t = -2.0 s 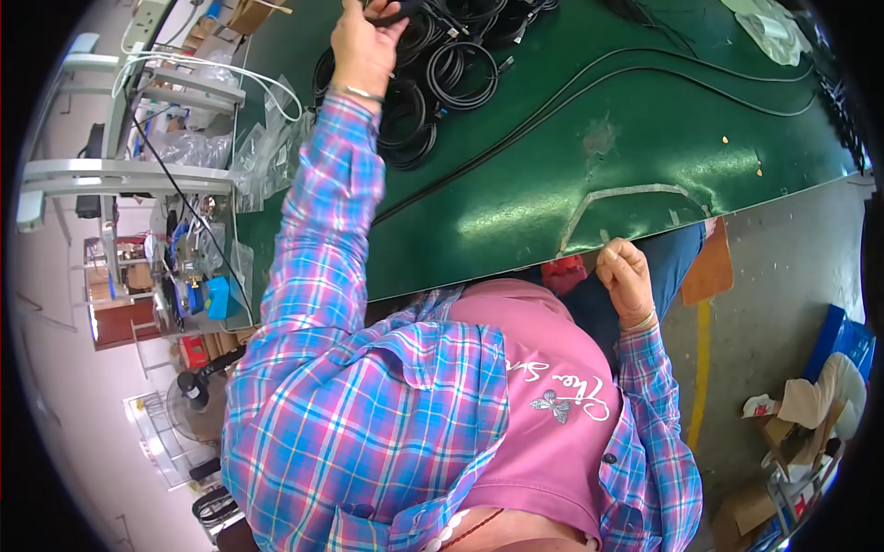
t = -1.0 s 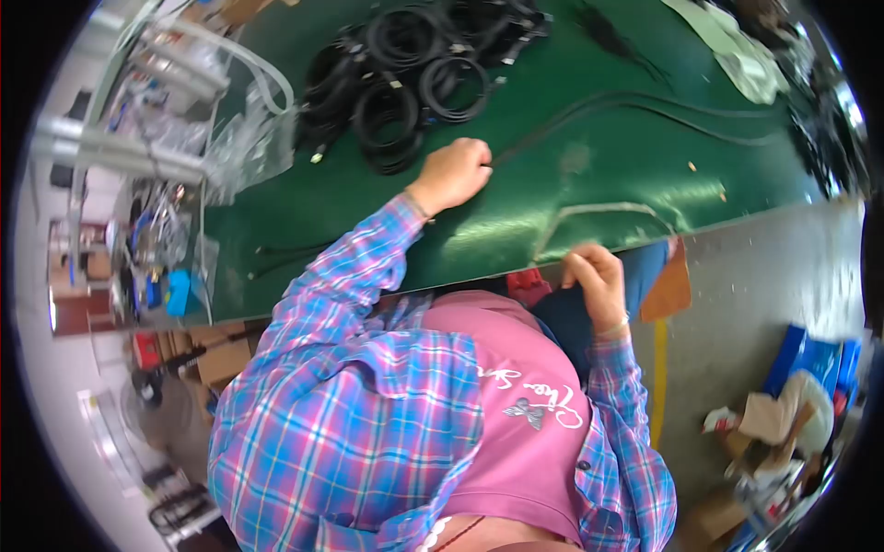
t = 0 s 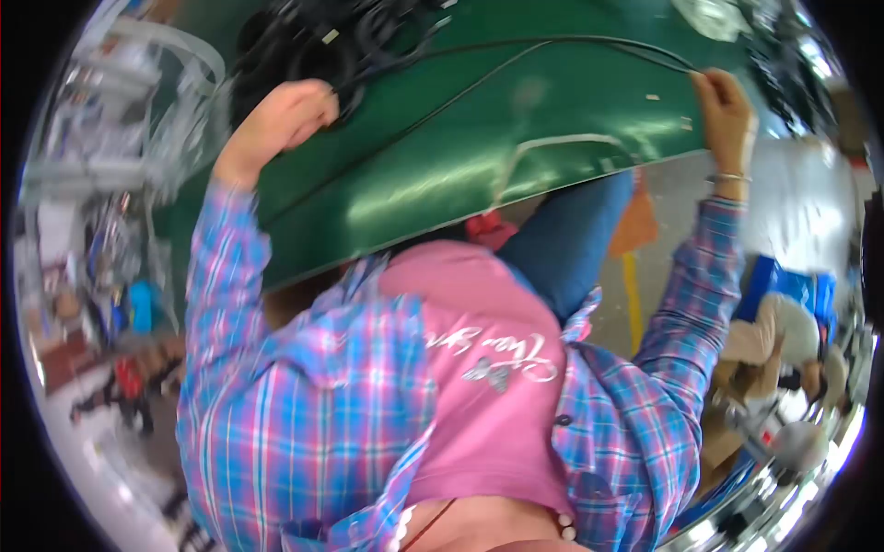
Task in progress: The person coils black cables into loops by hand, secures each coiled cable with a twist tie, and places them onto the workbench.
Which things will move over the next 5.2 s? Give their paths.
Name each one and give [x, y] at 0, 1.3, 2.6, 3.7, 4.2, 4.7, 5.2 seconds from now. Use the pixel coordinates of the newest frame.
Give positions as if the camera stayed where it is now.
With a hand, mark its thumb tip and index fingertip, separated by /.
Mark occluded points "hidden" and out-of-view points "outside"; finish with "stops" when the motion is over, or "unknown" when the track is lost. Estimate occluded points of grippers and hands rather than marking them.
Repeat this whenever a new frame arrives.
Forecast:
black cable with plugs: [511, 41] [465, 100] [428, 89] [491, 117] [610, 107] [525, 122] [537, 1]
left hand: [329, 101]/[325, 122] [476, 121]/[478, 135] [365, 45]/[391, 68] [461, 135]/[456, 127] [592, 100]/[581, 123] [540, 68]/[548, 112] outside
right hand: [697, 73]/[702, 78] [496, 165]/[508, 155] [623, 118]/[630, 122] [489, 107]/[481, 84] [613, 106]/[620, 101] [535, 108]/[522, 34] outside

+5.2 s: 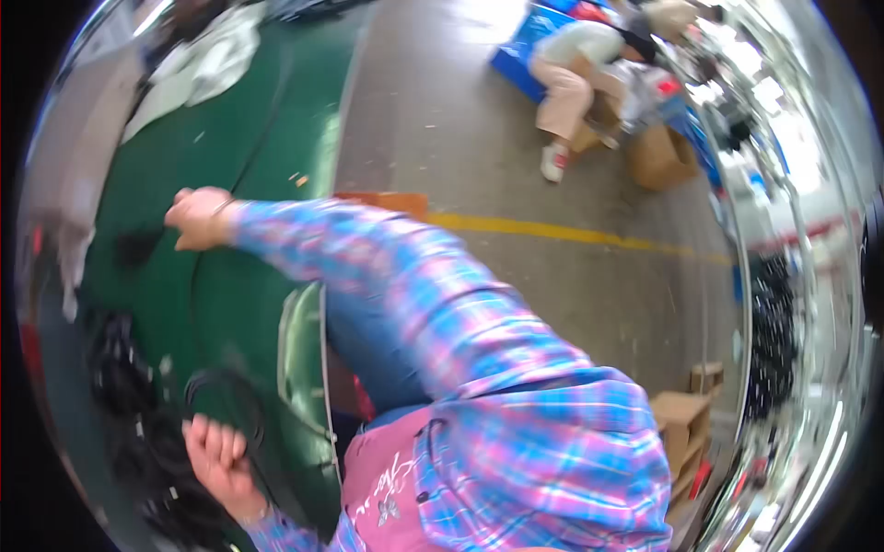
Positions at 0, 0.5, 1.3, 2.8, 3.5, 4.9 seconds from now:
black cable with plugs: [224, 407] [206, 361] [247, 366] [424, 325] [441, 329] [450, 325]
black twist tie: hidden hidden hidden [437, 308] [444, 322] [455, 310]
left hand: [184, 420]/[199, 442] [165, 363]/[178, 379] [198, 388]/[227, 402] [424, 327]/[418, 321] [461, 336]/[444, 322] [449, 332]/[439, 317]
right hand: [181, 250]/[176, 228] [188, 190]/[187, 187] [375, 280]/[370, 280] [450, 310]/[450, 306] [449, 317]/[447, 310] [460, 291]/[456, 302]

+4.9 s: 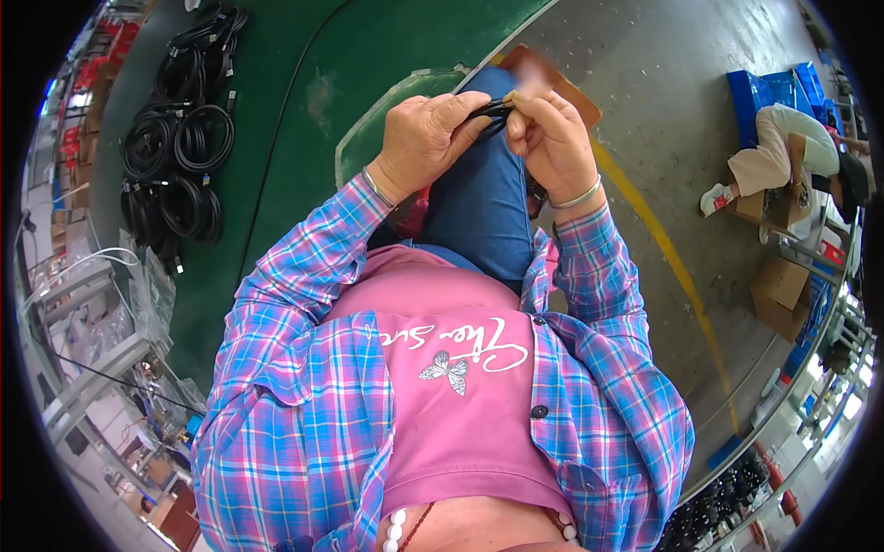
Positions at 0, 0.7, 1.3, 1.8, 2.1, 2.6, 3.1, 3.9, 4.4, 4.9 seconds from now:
black cable with plugs: [492, 115] [487, 124] [481, 129] [505, 125] [493, 127] [475, 146] [520, 127] [561, 136] [553, 145] [576, 134]
black twist tie: [507, 105] [499, 112] [504, 107] [507, 104] [522, 125] [506, 143] [544, 139] [591, 137] [588, 146] [588, 133]
left hand: [486, 123]/[488, 97] [483, 117]/[483, 95] [488, 121]/[488, 102] [525, 176]/[495, 101] [491, 102]/[493, 53] [495, 118]/[516, 85] [525, 169]/[520, 130] [551, 147]/[566, 117] [570, 143]/[581, 69] [559, 143]/[568, 120]
right hand: [525, 93]/[513, 99] [513, 127]/[517, 106] [514, 119]/[500, 105] [512, 104]/[518, 110] [535, 131]/[536, 134] [523, 145]/[522, 149] [560, 97]/[555, 107] [603, 135]/[608, 139] [600, 151]/[602, 148] [604, 119]/[601, 146]

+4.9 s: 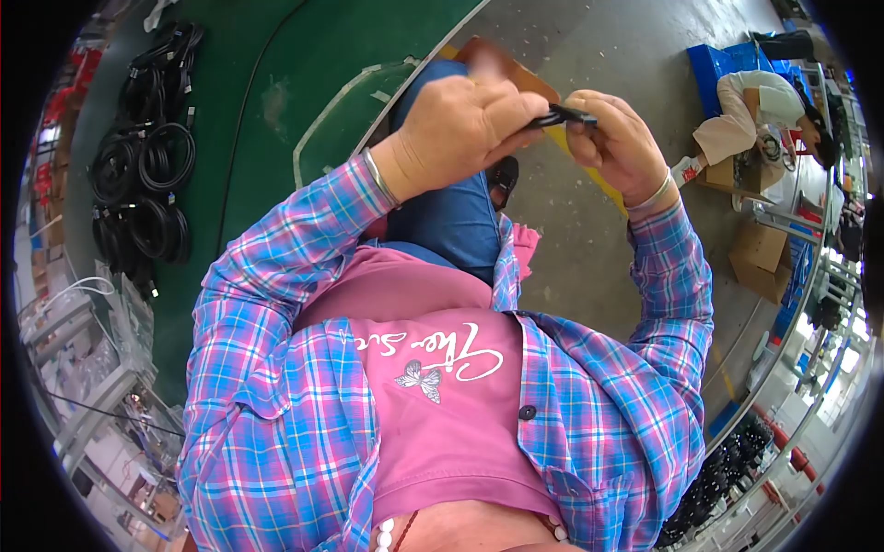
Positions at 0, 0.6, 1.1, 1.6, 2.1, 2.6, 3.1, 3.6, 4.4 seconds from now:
black cable with plugs: [550, 119] [502, 108] [539, 71] [445, 118] [445, 159] [436, 172] [431, 134] [420, 135] [415, 133]
black twist tie: [564, 116] hidden hidden hidden hidden hidden [484, 122] [477, 131] [469, 131]
left hand: [531, 130]/[540, 103] [464, 56]/[495, 68] [469, 103]/[488, 75] [443, 124]/[438, 144] [472, 191]/[456, 211] [462, 182]/[452, 206] [376, 88]/[399, 115] [358, 91]/[366, 116] [341, 103]/[380, 138]
right hand: [580, 100]/[578, 130] [536, 88]/[503, 87] [602, 69]/[583, 69] [475, 133]/[495, 75] [439, 121]/[429, 89] [436, 156]/[414, 115] [523, 79]/[516, 69] [477, 147]/[484, 125] [491, 124]/[468, 140]

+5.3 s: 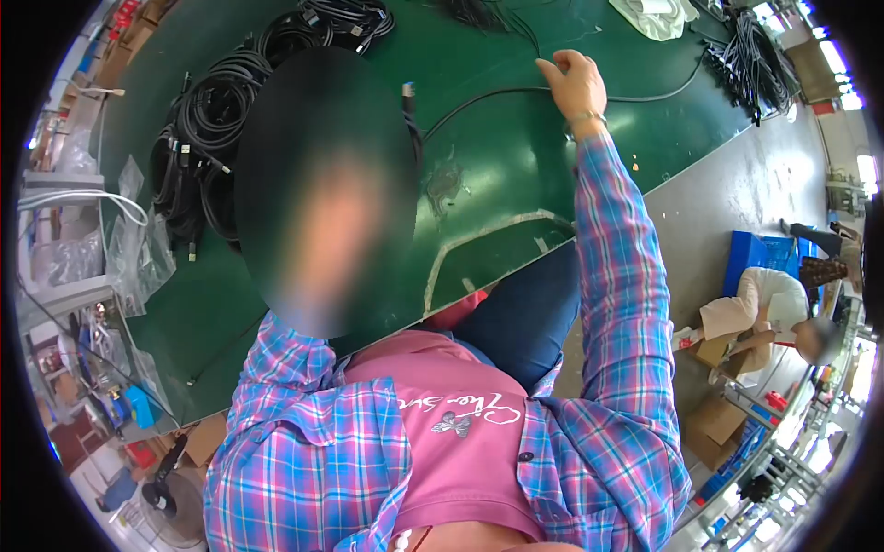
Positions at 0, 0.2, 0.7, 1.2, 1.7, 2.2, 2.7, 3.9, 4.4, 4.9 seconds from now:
black cable with plugs: [409, 138] [337, 142] [374, 144] [575, 230] [618, 230] [659, 267] [677, 278] hidden [656, 275] [681, 272]
black twist tie: [532, 39] [520, 32] [556, 95] [596, 175] [631, 277] hidden hidden hidden hidden hidden
left hand: [325, 171]/[360, 202] [294, 154]/[325, 178] [360, 166]/[385, 184] [561, 257]/[554, 263] [609, 258]/[600, 240] [642, 287]/[637, 281] [657, 291]/[648, 282] [649, 303]/[648, 291] [653, 279]/[649, 266] [668, 281]/[667, 267]
right hand: [545, 59]/[557, 57] [526, 47]/[536, 48] [560, 116]/[561, 115] [582, 262]/[581, 259] [629, 286]/[628, 285] [648, 294]/[646, 294] [669, 306]/[674, 308] [666, 317]/[672, 313] [665, 291]/[668, 281] [677, 301]/[676, 296]

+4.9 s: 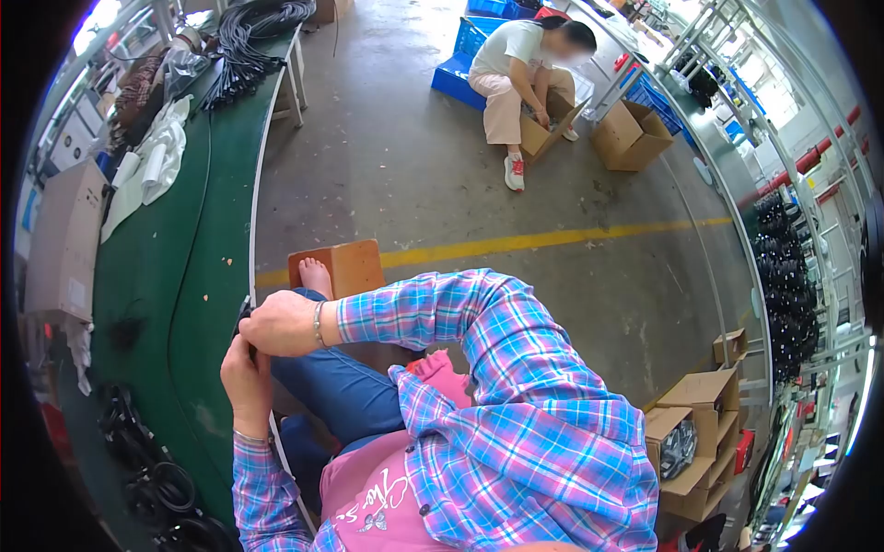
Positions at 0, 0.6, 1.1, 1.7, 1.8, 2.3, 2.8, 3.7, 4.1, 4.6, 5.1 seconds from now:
black cable with plugs: [249, 331] [294, 375] [295, 375] [302, 348] [308, 353] [321, 382] [303, 370] [276, 408] [249, 441] [165, 514] outside
left hand: [262, 341]/[254, 336] [266, 337]/[273, 333] [258, 366]/[266, 366] [309, 372]/[300, 350] [330, 380]/[324, 358] [286, 353]/[295, 348] [284, 355]/[274, 327] [249, 369]/[247, 364] [239, 431]/[230, 423] [170, 528]/[169, 523] outside
right hand: [270, 343]/[272, 338] [297, 339]/[299, 333] [285, 338]/[298, 332] [313, 323]/[315, 315] [305, 322]/[309, 314] [310, 346]/[317, 337] [303, 363]/[311, 353] [280, 412]/[280, 422] [254, 460]/[228, 432] [226, 484]/[217, 476] [249, 533]/[248, 530]

